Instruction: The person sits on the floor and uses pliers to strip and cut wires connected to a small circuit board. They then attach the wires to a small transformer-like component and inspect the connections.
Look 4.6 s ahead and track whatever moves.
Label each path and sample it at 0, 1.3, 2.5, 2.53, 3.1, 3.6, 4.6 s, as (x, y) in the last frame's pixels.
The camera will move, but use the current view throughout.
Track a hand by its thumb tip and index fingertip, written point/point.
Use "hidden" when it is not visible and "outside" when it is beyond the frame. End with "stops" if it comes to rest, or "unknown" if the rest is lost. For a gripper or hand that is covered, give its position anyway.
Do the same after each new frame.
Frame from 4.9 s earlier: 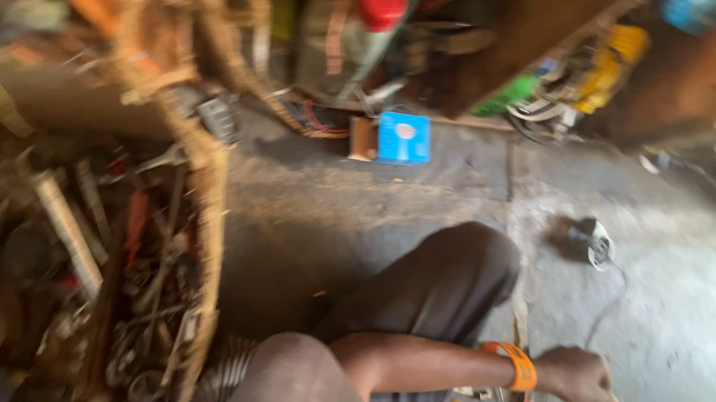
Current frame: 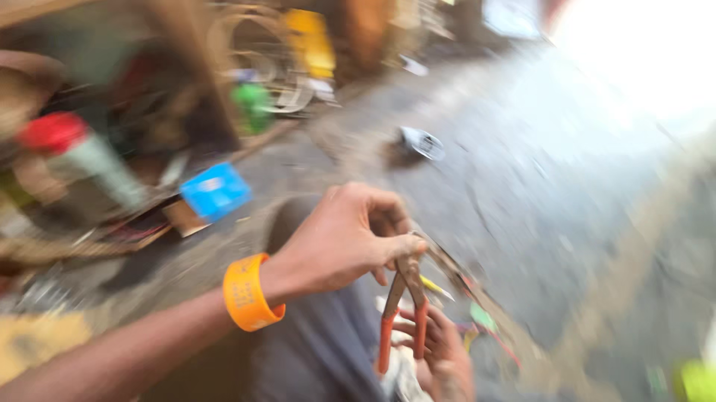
orange-handled cutting pliers: (406, 296) (450, 331) (504, 379) (507, 381) (503, 360) (499, 346) (450, 318)
small green circuit board with coloured wires: (481, 320) (481, 320) (481, 320) (481, 320) (481, 320) (462, 288) (450, 277)
left hand: (424, 246)/(411, 252) (463, 308)/(473, 305) (436, 305)/(432, 301) (437, 308)/(434, 304) (447, 335)/(457, 338) (476, 275)/(481, 273) (452, 283)/(446, 282)

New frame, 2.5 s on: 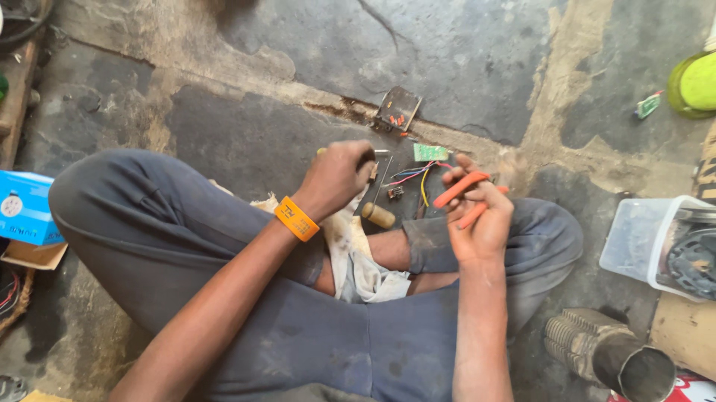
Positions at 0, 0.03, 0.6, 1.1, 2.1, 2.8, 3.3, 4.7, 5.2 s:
orange-handled cutting pliers: (475, 195) (481, 195) (472, 173) (460, 164) (395, 167) (392, 167) (401, 166) (401, 170) (401, 173)
small green circuit board with coloured wires: (428, 156) (428, 156) (428, 156) (377, 137) (370, 123) (339, 191) (365, 165) (378, 118) (378, 120)
left hand: (373, 163)/(369, 160) (376, 164)/(373, 161) (409, 179)/(421, 175) (387, 109)/(392, 102) (376, 130)/(370, 130) (376, 140)/(374, 138) (384, 136)/(390, 129) (386, 141)/(387, 139) (381, 141)/(388, 138)
right hand: (473, 190)/(461, 159) (478, 189)/(468, 158) (467, 176)/(451, 152) (441, 187)/(438, 174) (396, 209)/(377, 180) (396, 200)/(392, 165) (406, 204)/(393, 178) (404, 210)/(390, 168) (411, 210)/(387, 197)

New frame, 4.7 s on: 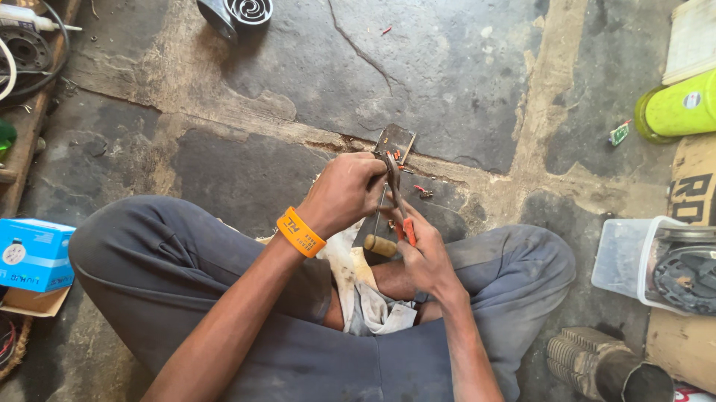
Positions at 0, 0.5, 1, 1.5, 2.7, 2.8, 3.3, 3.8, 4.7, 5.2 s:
orange-handled cutting pliers: (399, 204) (400, 207) (400, 203) (408, 202) (391, 206) (394, 206) (390, 215) (402, 210) (409, 222) (404, 206)
small green circuit board with coloured wires: (377, 159) (377, 160) (340, 227) (350, 222) (394, 181) (398, 177) (370, 171) (378, 215) (370, 186) (370, 180)
left hand: (385, 179)/(387, 177) (381, 179)/(387, 176) (389, 174)/(392, 187) (394, 172)/(392, 189) (385, 156)/(385, 136) (385, 154)/(385, 138) (377, 154)/(380, 129) (403, 193)/(380, 184) (403, 195)/(366, 189) (399, 189)/(370, 187)
right hand: (404, 243)/(389, 203) (411, 242)/(388, 231) (406, 240)/(386, 200) (410, 235)/(395, 198) (393, 239)/(380, 208) (394, 237)/(384, 204) (391, 245)/(373, 209) (404, 245)/(390, 206) (418, 262)/(385, 220) (405, 253)/(388, 208)

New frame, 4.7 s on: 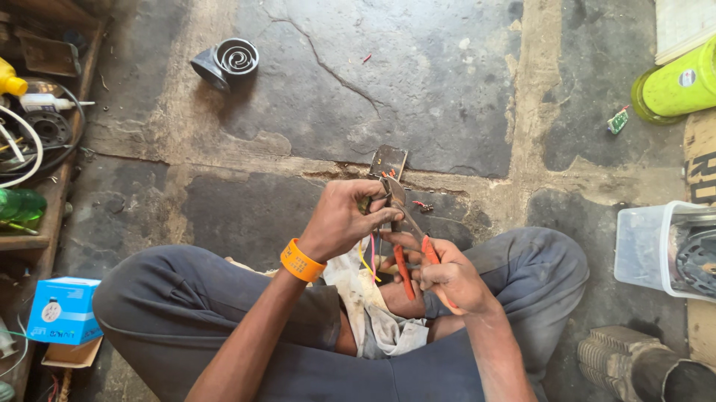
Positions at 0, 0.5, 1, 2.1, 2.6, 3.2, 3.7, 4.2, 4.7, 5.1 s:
orange-handled cutting pliers: (412, 238) (405, 222) (404, 224) (423, 226) (445, 212) (426, 216) (412, 218) (401, 223) (437, 219) (413, 220)
small green circuit board with coloured wires: (366, 209) (366, 203) (358, 216) (372, 254) (385, 219) (387, 208) (382, 216) (383, 234) (381, 218) (369, 194)
left hand: (399, 214)/(362, 212) (395, 208)/(367, 210) (380, 193)/(369, 214) (402, 221)/(364, 220) (413, 220)/(384, 220) (385, 191)/(386, 196) (387, 193)/(389, 197) (386, 203)/(388, 201) (380, 194)/(379, 191) (380, 189)/(376, 182)
right hand: (426, 277)/(388, 239) (412, 269)/(390, 226) (414, 254)/(397, 213) (418, 257)/(408, 236) (437, 246)/(423, 206) (425, 250)/(422, 198) (418, 251)/(409, 202) (408, 256)/(397, 231) (417, 242)/(411, 211) (417, 241)/(411, 204)

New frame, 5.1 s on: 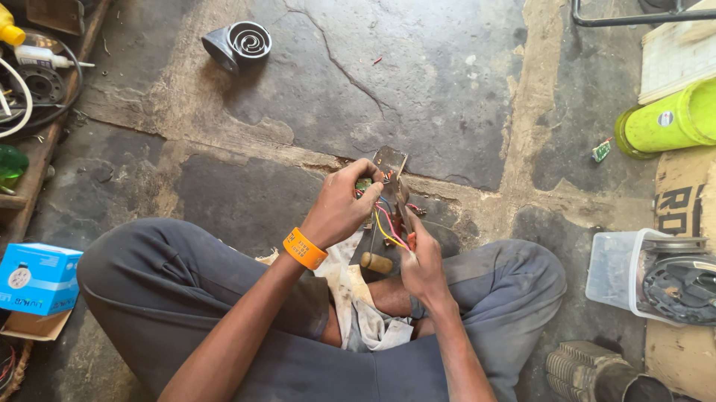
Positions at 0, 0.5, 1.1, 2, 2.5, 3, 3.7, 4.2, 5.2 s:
left hand: (379, 186)/(375, 179) (385, 192)/(380, 188) (382, 189)/(380, 184) (386, 196)/(383, 190) (384, 192)/(381, 186) (385, 194)/(381, 189) (386, 199)/(382, 195) (383, 196)/(372, 185) (383, 197)/(372, 189)
right hand: (407, 241)/(405, 206) (396, 232)/(397, 205) (392, 243)/(394, 204) (391, 235)/(388, 232) (399, 225)/(395, 219) (399, 242)/(398, 207) (392, 242)/(391, 238) (393, 243)/(399, 211) (403, 246)/(399, 221)

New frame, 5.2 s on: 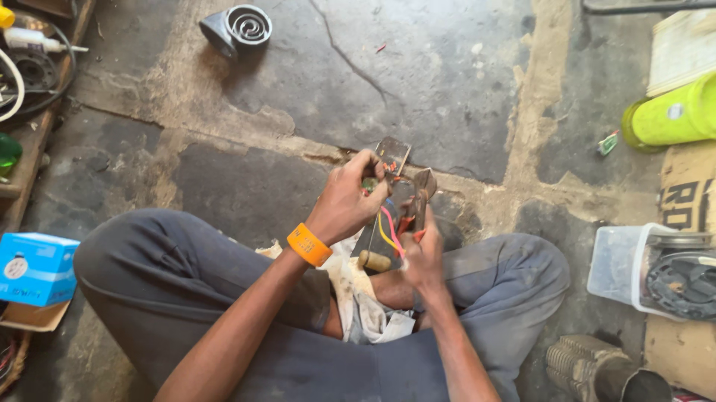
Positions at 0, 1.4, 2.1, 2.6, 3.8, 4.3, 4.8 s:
orange-handled cutting pliers: (418, 212) (412, 210) (391, 207) (379, 213) (382, 217) (383, 207) (399, 211)
small green circuit board with coloured wires: (371, 188) (371, 187) (369, 185) (361, 182) (370, 185) (368, 169) (365, 172)
left hand: (387, 184)/(376, 176) (381, 183)/(374, 175) (379, 178)/(371, 163) (366, 176)/(358, 158) (380, 184)/(370, 171) (376, 173)/(372, 165) (373, 173)/(385, 134)
right hand: (406, 235)/(402, 210) (395, 236)/(384, 210) (392, 252)/(382, 211) (381, 260)/(369, 214) (384, 259)/(379, 246) (375, 252)/(371, 235) (383, 241)/(377, 222)

